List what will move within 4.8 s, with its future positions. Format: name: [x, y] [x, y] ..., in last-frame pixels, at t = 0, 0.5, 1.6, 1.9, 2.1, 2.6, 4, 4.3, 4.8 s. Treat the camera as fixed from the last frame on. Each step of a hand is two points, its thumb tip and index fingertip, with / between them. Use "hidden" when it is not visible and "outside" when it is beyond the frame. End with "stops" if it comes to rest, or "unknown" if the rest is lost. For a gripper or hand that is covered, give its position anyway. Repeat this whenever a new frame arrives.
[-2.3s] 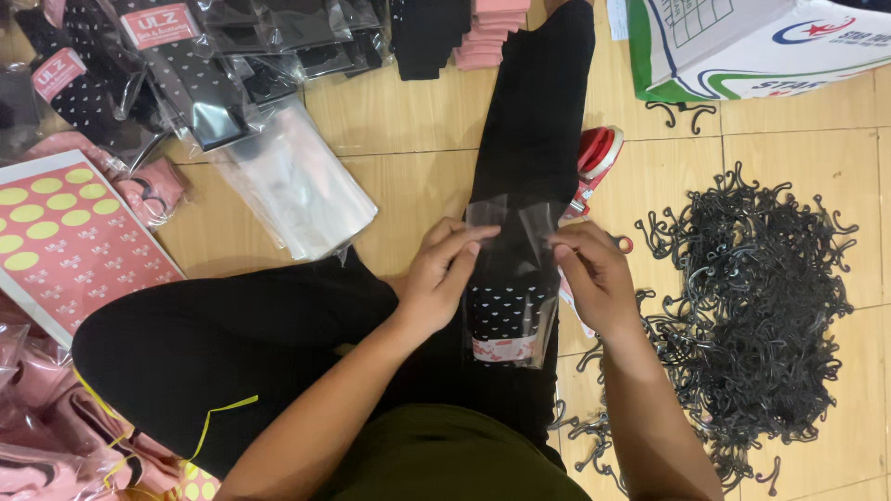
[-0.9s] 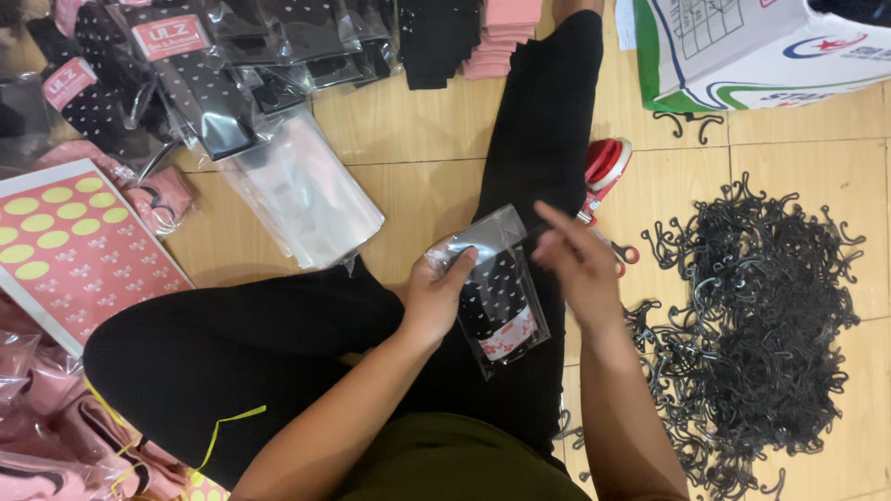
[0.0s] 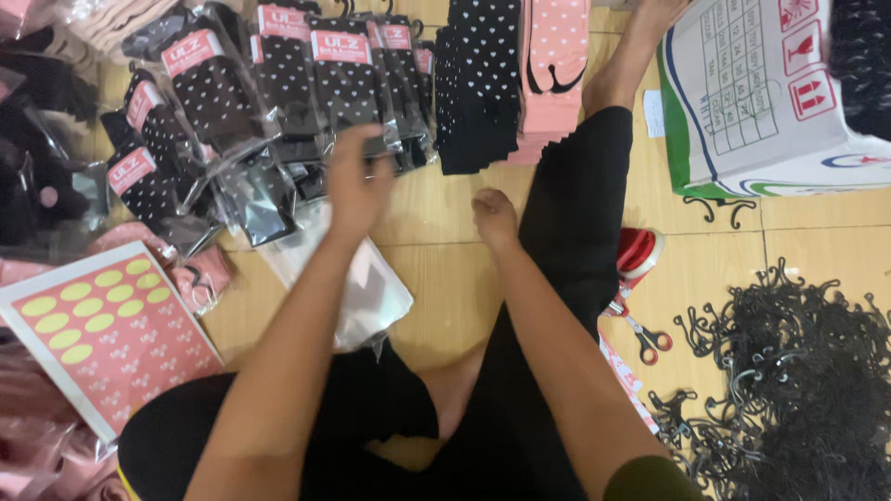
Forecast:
bagged black heart-print socks: [348, 90] [351, 109] stops
stack of black heart-print socks: [480, 86] [464, 88] [458, 310] [467, 309] stops
black heart-print sock pair with hook: [486, 77] [465, 79] [461, 333] [466, 397] [570, 468] [560, 444] [566, 452] [575, 465] [597, 463]
pink and white ULZ label: hidden hidden hidden hidden [645, 449] [608, 368] [544, 401] [554, 408] [585, 407]
left hand: [383, 158]/[379, 129] [474, 109]/[432, 71] [463, 334]/[430, 284] [486, 348]/[463, 281] [551, 407]/[548, 367] [542, 386]/[536, 356] [548, 394]/[541, 367] [546, 389]/[547, 354] [553, 410]/[543, 370]
right hand: [475, 202]/[476, 195] [466, 183]/[475, 188] [489, 268]/[508, 243] [489, 336]/[510, 316] [514, 411]/[529, 378] [602, 382]/[624, 375] [557, 395]/[573, 382] [564, 397]/[584, 379] [592, 398]/[614, 383]

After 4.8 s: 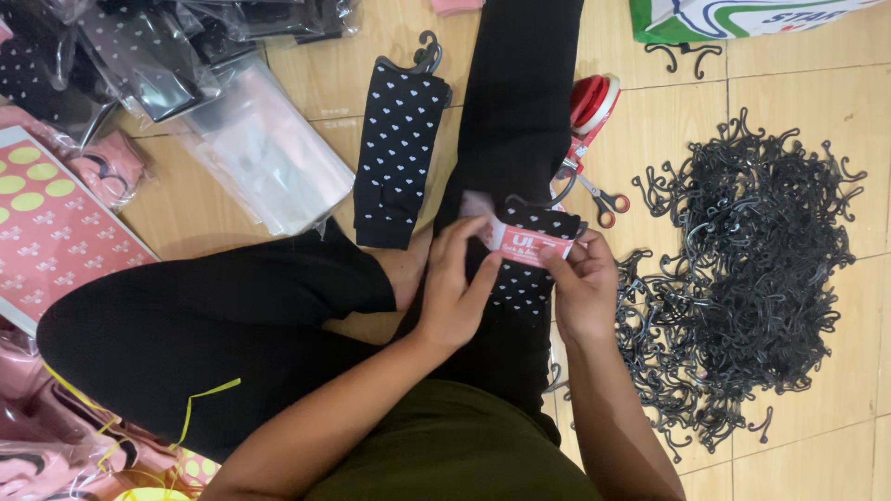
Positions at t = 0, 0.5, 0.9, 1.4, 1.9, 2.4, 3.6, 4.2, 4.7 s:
black heart-print sock pair with hook: [529, 274] [503, 269] [515, 281] [522, 289] [567, 248] [546, 248] [478, 286] [534, 252] [514, 289]
pink and white ULZ label: [529, 246] [507, 250] [517, 262] [522, 285] [568, 208] [548, 217] [478, 257] [517, 184] [501, 214]
clear plastic bag: hidden hidden hidden hidden [262, 150] [268, 152] [455, 174] [523, 159] [513, 282]
left hand: [499, 256]/[486, 216] [498, 250]/[496, 228] [506, 281]/[515, 277] [513, 301]/[532, 297] [268, 156]/[252, 141] [232, 180]/[230, 178] [479, 220]/[445, 161] [545, 265]/[535, 236] [509, 252]/[510, 227]
right hand: [542, 248]/[564, 231] [587, 167]/[590, 164] [564, 175]/[558, 185] [545, 275]/[518, 235] [593, 242]/[583, 212] [574, 219]/[576, 202] [491, 297]/[527, 224] [585, 319]/[577, 263] [627, 362]/[590, 342]

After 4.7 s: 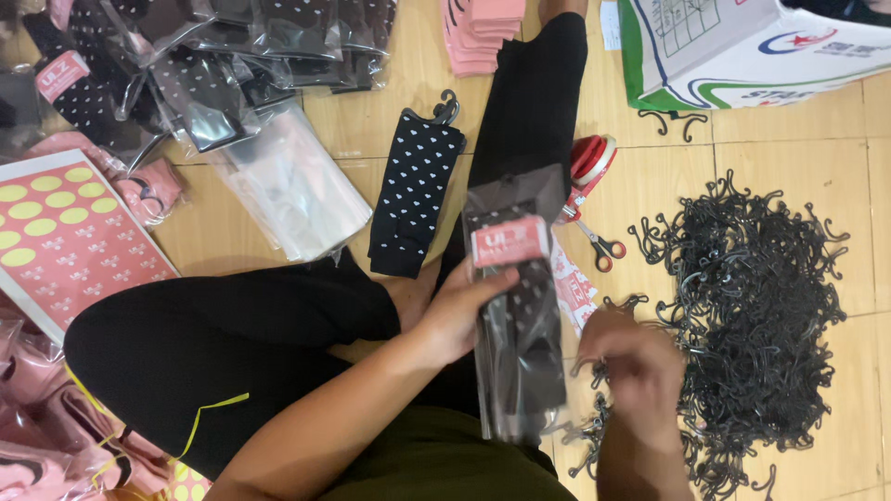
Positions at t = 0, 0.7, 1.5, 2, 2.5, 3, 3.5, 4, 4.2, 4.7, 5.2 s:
black heart-print sock pair with hook: [518, 313] [621, 254] [520, 309] [508, 317] [501, 319] [495, 314] outside hidden hidden hidden hidden
pink and white ULZ label: [508, 242] [636, 244] [515, 356] [532, 350] [525, 350] [517, 348] hidden hidden hidden hidden hidden
clear plastic bag: [517, 306] [621, 254] [522, 309] [507, 312] [498, 315] [495, 311] outside hidden hidden hidden hidden
black heart-print sock pair with hook: [414, 191] [414, 191] [414, 191] [414, 191] [414, 191] [414, 191] [411, 190] [469, 253] [515, 290] [503, 290] [506, 295]
pink and white ULZ label: hidden hidden hidden hidden hidden hidden hidden hidden [588, 298] [573, 281] [617, 260]
left hand: [514, 278]/[515, 257] [490, 326]/[493, 313] [491, 255]/[519, 255] [481, 276]/[510, 269] [475, 290]/[497, 246] [477, 309]/[500, 246] [293, 142]/[222, 29] [482, 242]/[480, 207] [525, 273]/[522, 245] [522, 273]/[509, 243] [510, 283]/[510, 248]
right hand: [620, 372]/[588, 358] [815, 216]/[777, 227] [581, 267]/[567, 259] [554, 243]/[529, 249] [564, 221]/[559, 227] [508, 292]/[523, 227] [434, 144]/[451, 114] [472, 273]/[528, 214] [513, 333]/[543, 275] [568, 299]/[592, 292] [616, 283]/[617, 281]

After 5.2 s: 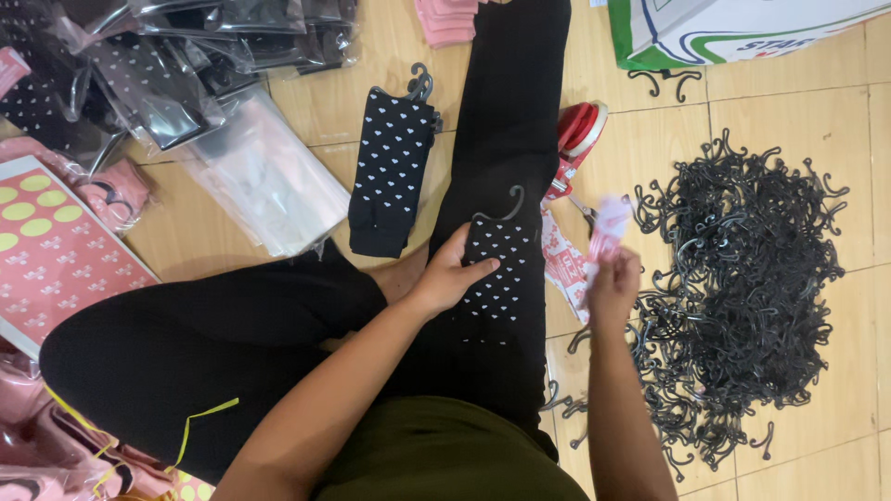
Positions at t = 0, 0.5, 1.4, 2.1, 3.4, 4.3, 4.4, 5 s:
black heart-print sock pair with hook: [491, 281] [498, 290] [506, 284] [498, 282] [483, 284] [424, 197] [413, 215] [397, 286]
pink and white ULZ label: [606, 237] [493, 261] [495, 261] [496, 261] [454, 275] [405, 153] [391, 178] [346, 274]
clear plastic bag: hidden hidden hidden [260, 178] [260, 178] [268, 176] [256, 179] [322, 167]
left hand: [497, 267]/[494, 231] [499, 259]/[482, 237] [487, 254]/[486, 223] [496, 258]/[494, 243] [461, 347]/[430, 236] [229, 185]/[235, 194] [234, 189]/[218, 183] [297, 175]/[264, 161]
right hand: [607, 258]/[608, 256] [521, 262]/[532, 233] [518, 262]/[531, 240] [554, 221]/[548, 217] [497, 280]/[504, 252] [459, 163]/[466, 120] [448, 180]/[488, 96] [424, 263]/[434, 189]

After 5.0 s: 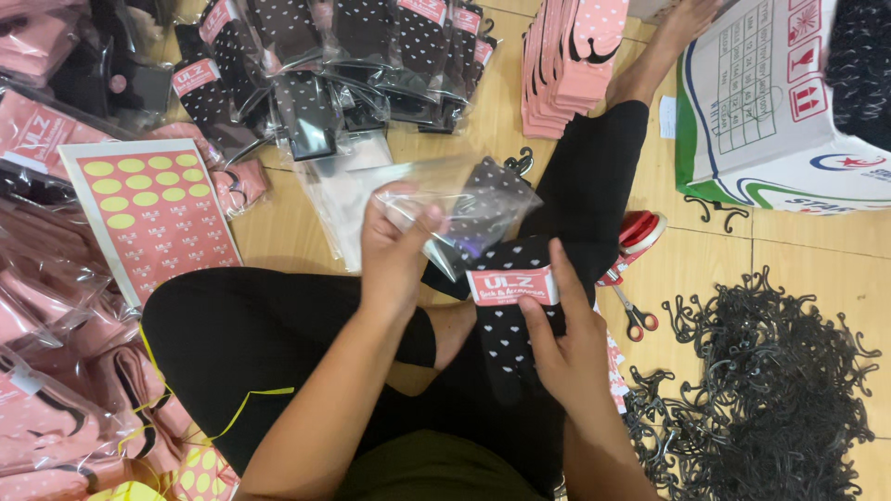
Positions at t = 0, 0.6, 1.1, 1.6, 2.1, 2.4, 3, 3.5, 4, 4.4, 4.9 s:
black heart-print sock pair with hook: [514, 313] [507, 277] [514, 291] [544, 342] [596, 341] [557, 343] [573, 358] [543, 363] [554, 353] [468, 83] [339, 6]
pink and white ULZ label: [511, 287] [501, 235] [480, 238] [549, 313] [621, 366] [548, 402] [574, 403] [554, 403] [564, 392] [470, 32] outside
clear plastic bag: [452, 206] [489, 195] [500, 270] [545, 339] [596, 347] [557, 334] [571, 358] [541, 359] [552, 349] [466, 89] [339, 9]
black heart-print sock pair with hook: [476, 217] [476, 217] [476, 217] [476, 217] [476, 217] [476, 217] [476, 217] [476, 217] [476, 217] [476, 217] [498, 269]
left hand: [438, 207]/[412, 190] [522, 277]/[503, 242] [469, 231]/[498, 225] [544, 330]/[542, 298] [496, 281]/[529, 319] [552, 334]/[551, 301] [547, 301]/[548, 267] [530, 308]/[531, 289] [547, 303]/[549, 283] [447, 189]/[480, 159] [515, 281]/[517, 225]
right hand: [528, 303]/[556, 245] [533, 302]/[573, 242] [524, 351]/[519, 329] [567, 293]/[587, 247] [752, 433]/[695, 445] [612, 338]/[622, 334] [613, 316]/[590, 322] [617, 276]/[615, 278] [570, 309]/[597, 256] [533, 221]/[541, 197] [508, 277]/[525, 252]

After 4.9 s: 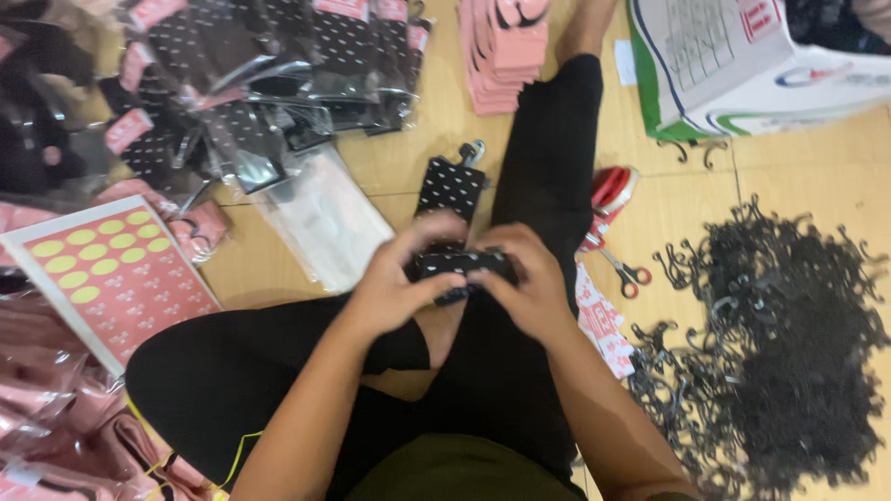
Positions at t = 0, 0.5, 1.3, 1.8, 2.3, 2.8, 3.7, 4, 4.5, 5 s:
black heart-print sock pair with hook: [459, 269] [524, 324] [536, 317] [536, 315] [537, 320] [567, 314] [543, 308] [569, 335] [561, 339] [559, 304]
pink and white ULZ label: [601, 317] [601, 317] [605, 256] [534, 297] [528, 303] [563, 294] [541, 315] [563, 328] [564, 327] [558, 276]
left hand: [471, 282]/[462, 223] [531, 278]/[525, 269] [542, 311]/[539, 271] [529, 299]/[515, 277] [540, 289]/[527, 273] [519, 298]/[509, 272] [535, 310]/[539, 291] [547, 335]/[565, 337] [543, 339]/[552, 333] [331, 254]/[295, 254]
right hand: [469, 276]/[480, 247] [588, 363]/[574, 355] [622, 287]/[622, 283] [559, 300]/[578, 266] [544, 302]/[554, 291] [587, 305]/[598, 294] [592, 250]/[590, 256] [596, 262]/[600, 264] [596, 344]/[556, 292] [572, 281]/[581, 268]

